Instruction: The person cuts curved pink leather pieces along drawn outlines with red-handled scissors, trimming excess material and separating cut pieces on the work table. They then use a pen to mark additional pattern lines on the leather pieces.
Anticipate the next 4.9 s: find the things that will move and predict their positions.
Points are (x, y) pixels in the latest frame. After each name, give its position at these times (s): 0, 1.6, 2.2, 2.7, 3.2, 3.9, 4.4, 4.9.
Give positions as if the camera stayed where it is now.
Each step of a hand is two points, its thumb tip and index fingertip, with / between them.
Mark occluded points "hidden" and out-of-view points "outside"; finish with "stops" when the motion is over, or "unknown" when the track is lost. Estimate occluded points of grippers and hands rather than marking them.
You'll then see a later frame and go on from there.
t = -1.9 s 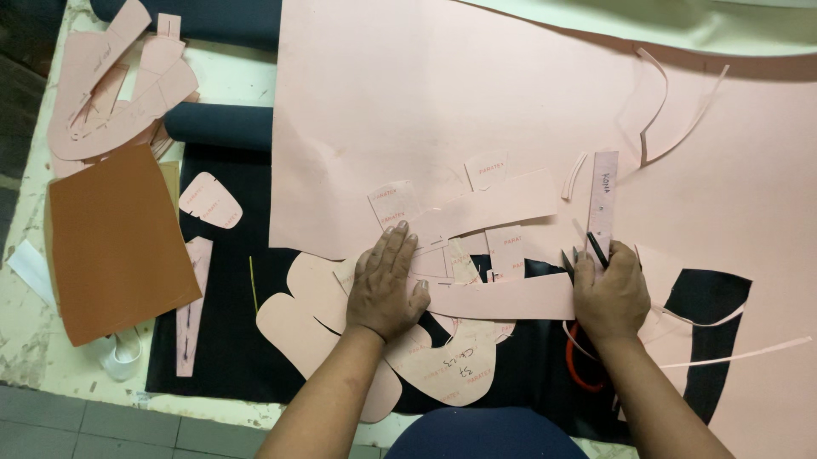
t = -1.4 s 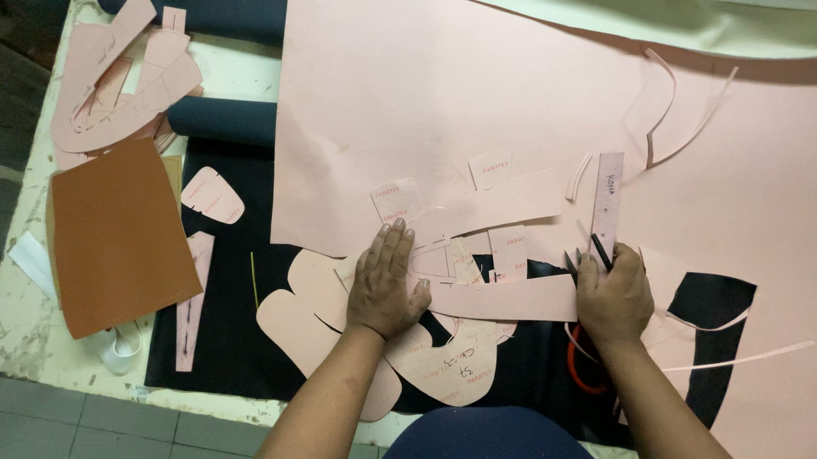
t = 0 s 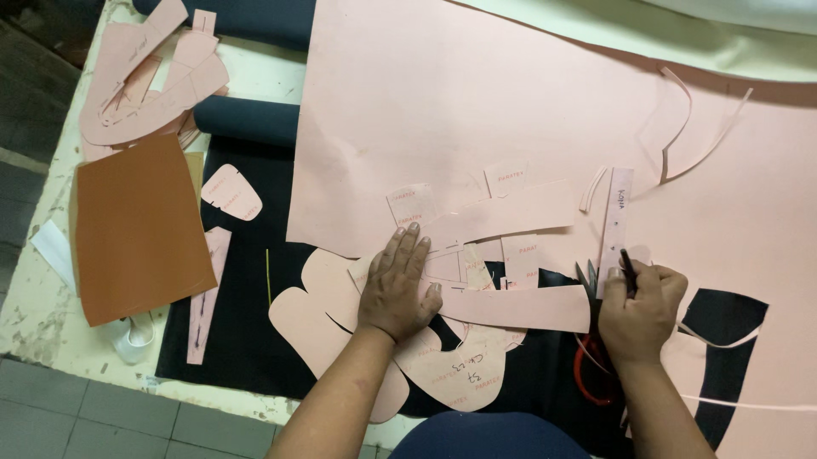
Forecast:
black pen: (628, 270) hidden (529, 257) (529, 242) stops
right hand: (613, 270)/(626, 260) outside (517, 257)/(522, 241) (524, 246)/(529, 223) stops

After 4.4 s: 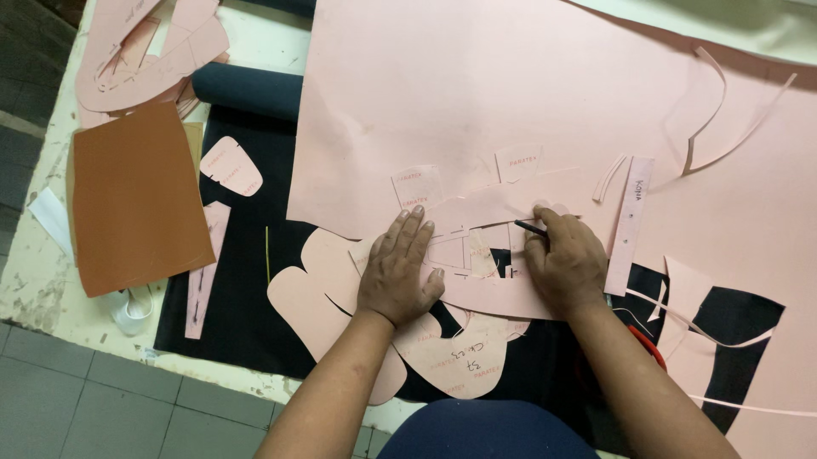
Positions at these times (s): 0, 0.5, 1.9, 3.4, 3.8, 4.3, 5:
U-shaped pink pattern piece: (453, 251) (453, 251) (453, 251) (450, 250) (438, 274) (446, 291) (444, 273)
black pen: (536, 231) (530, 228) (525, 226) (645, 266) (687, 314) (762, 328) (762, 328)
left hand: (436, 274)/(427, 224) (437, 275)/(427, 224) (436, 273)/(427, 223) (434, 268)/(426, 218) (398, 265)/(376, 227) (408, 321)/(406, 286) (412, 305)/(411, 277)
right hand: (533, 235)/(538, 214) (533, 234)/(539, 211) (535, 233)/(539, 213) (592, 257)/(603, 237) (609, 286)/(631, 263) (596, 334)/(614, 313) (582, 356)/(623, 326)

